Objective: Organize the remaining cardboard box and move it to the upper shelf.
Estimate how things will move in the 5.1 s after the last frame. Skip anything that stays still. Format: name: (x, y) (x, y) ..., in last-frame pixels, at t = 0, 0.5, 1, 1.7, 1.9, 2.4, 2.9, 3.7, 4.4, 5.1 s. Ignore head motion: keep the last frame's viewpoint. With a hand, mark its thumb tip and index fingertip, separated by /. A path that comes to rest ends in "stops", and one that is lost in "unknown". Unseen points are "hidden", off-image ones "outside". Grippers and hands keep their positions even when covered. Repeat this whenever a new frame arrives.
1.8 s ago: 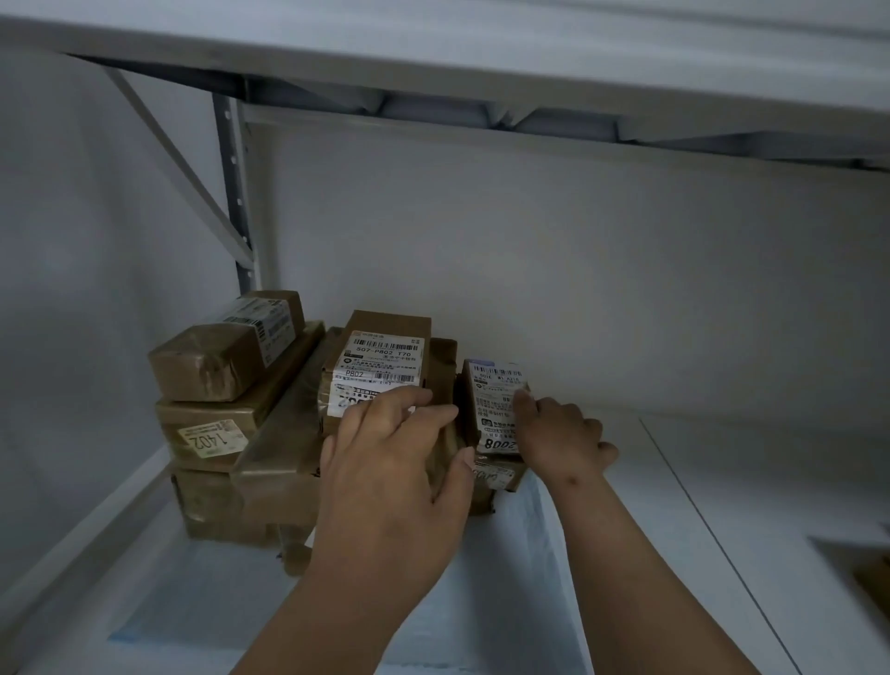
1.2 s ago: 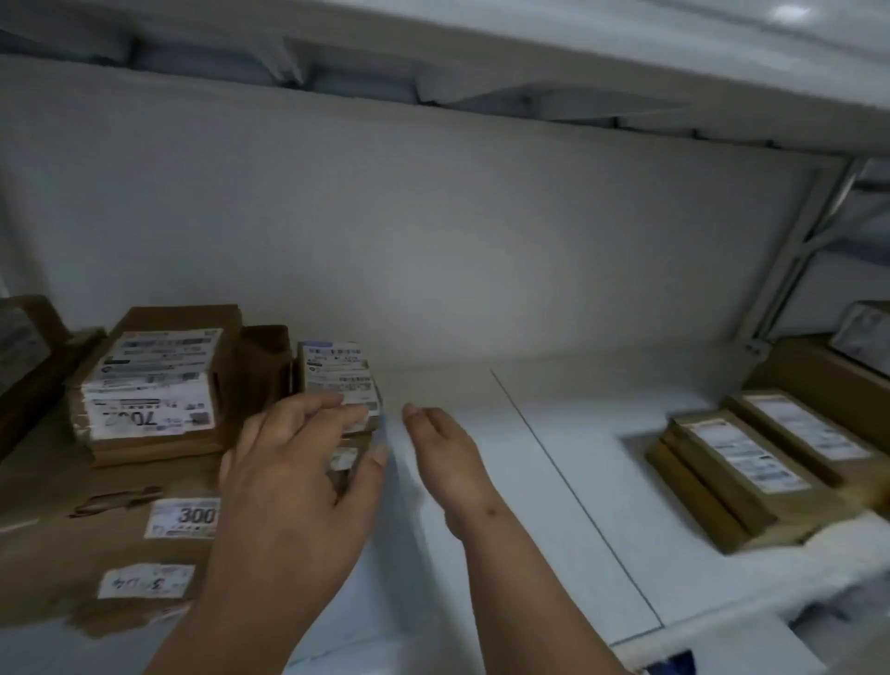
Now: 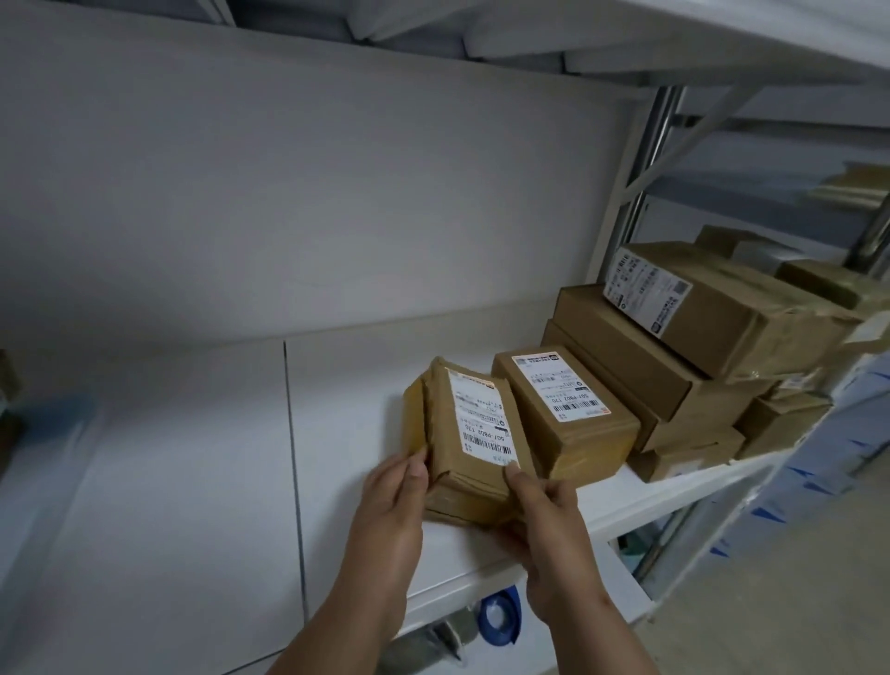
worn box with yellow tape strip: (466, 441) (396, 433) (411, 435) (442, 450) (435, 465) (342, 571) hidden hidden hidden hidden
box with wide yellow tape: (565, 412) (565, 412) (560, 410) (545, 397) (533, 412) (578, 491) hidden hidden hidden hidden
left hand: (420, 449)/(435, 447) (351, 471)/(324, 428) (367, 467)/(361, 446) (454, 467)/(410, 464) (444, 512)/(390, 488) outside/(263, 647) unknown
right hand: (503, 465)/(515, 479) (435, 486)/(428, 467) (542, 449)/(596, 430) (522, 448)/(585, 406) (532, 449)/(592, 405) outside/(652, 487) unknown

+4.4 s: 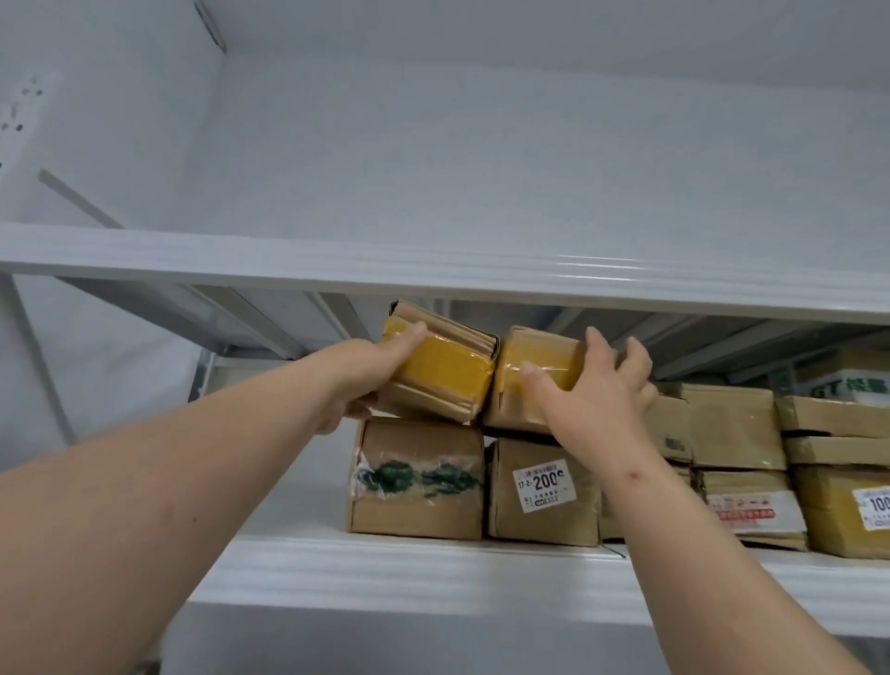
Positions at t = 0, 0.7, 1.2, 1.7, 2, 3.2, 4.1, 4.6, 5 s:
worn box with yellow tape strip: (437, 365) (421, 378) (425, 386) stops
box with wide yellow tape: (542, 380) (536, 394) (520, 396) stops
large crumpled box with clear tape: outside outside outside outside outside outside outside outside (131, 535)
left hand: (420, 316)/(388, 361) (417, 389)/(354, 337) (766, 654)/(684, 538) outside outside outside outside unknown
right hand: (531, 360)/(591, 323) (548, 414)/(571, 371) outside outside outside outside outside unknown

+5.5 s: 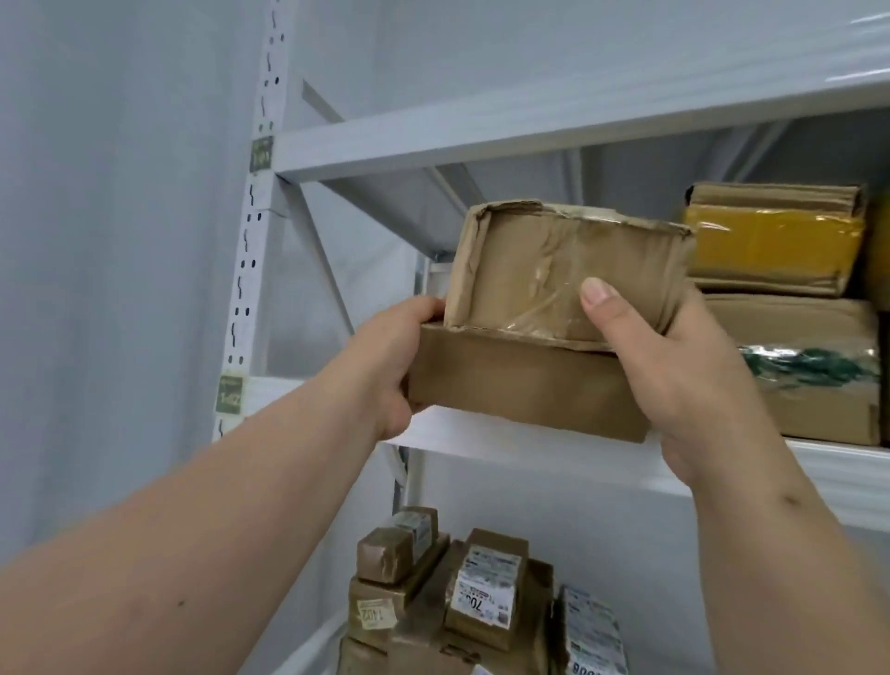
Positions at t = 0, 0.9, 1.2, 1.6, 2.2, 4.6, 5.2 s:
large crumpled box with clear tape: (570, 276) (570, 299) stops
plain flat cardboard box: (528, 383) (565, 382) stops
left hand: (454, 312)/(468, 322) (518, 333)/(476, 284) outside/(708, 561) outside outside unknown
right hand: (585, 271)/(607, 274) (587, 463)/(611, 426) outside unknown

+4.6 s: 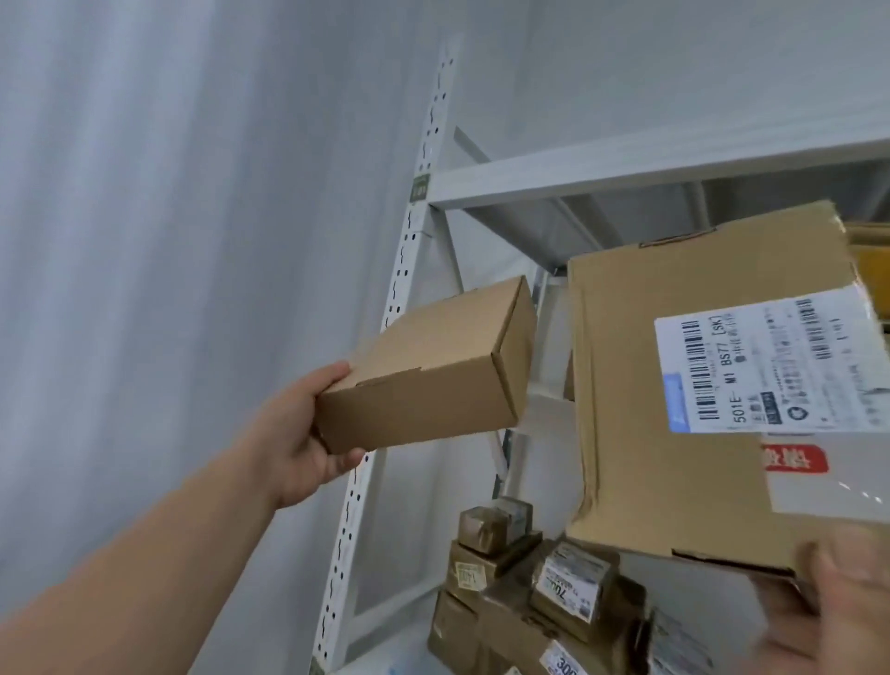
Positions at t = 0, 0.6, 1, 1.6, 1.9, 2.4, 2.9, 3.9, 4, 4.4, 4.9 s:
plain flat cardboard box: hidden hidden (513, 361) (492, 356) (492, 356) (492, 356) (492, 356) hidden hidden hidden hidden
flat box with red and white sticker: hidden hidden (496, 289) (500, 309) (522, 318) (521, 317) (521, 317) hidden hidden hidden hidden

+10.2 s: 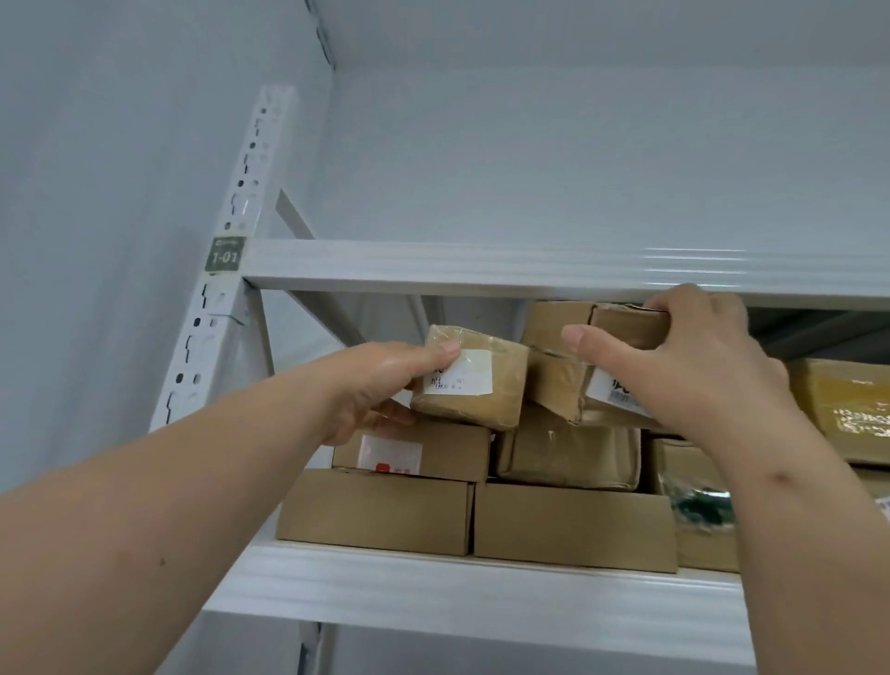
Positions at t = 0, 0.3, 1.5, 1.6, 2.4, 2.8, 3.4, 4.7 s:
long taped box with white label: (470, 376) (470, 384) (471, 395) (473, 397) (495, 420) hidden hidden hidden
split-seam box with number sticker: (595, 362) (582, 350) (575, 364) (576, 364) (614, 389) hidden hidden hidden
left hand: (462, 344)/(456, 378) (459, 349)/(447, 378) (460, 386)/(463, 344) (461, 388)/(466, 348) (630, 662)/(627, 599) outside outside outside
right hand: (569, 325)/(644, 304) (578, 306)/(626, 279) (609, 378)/(599, 338) (597, 383)/(583, 350) outside outside outside outside

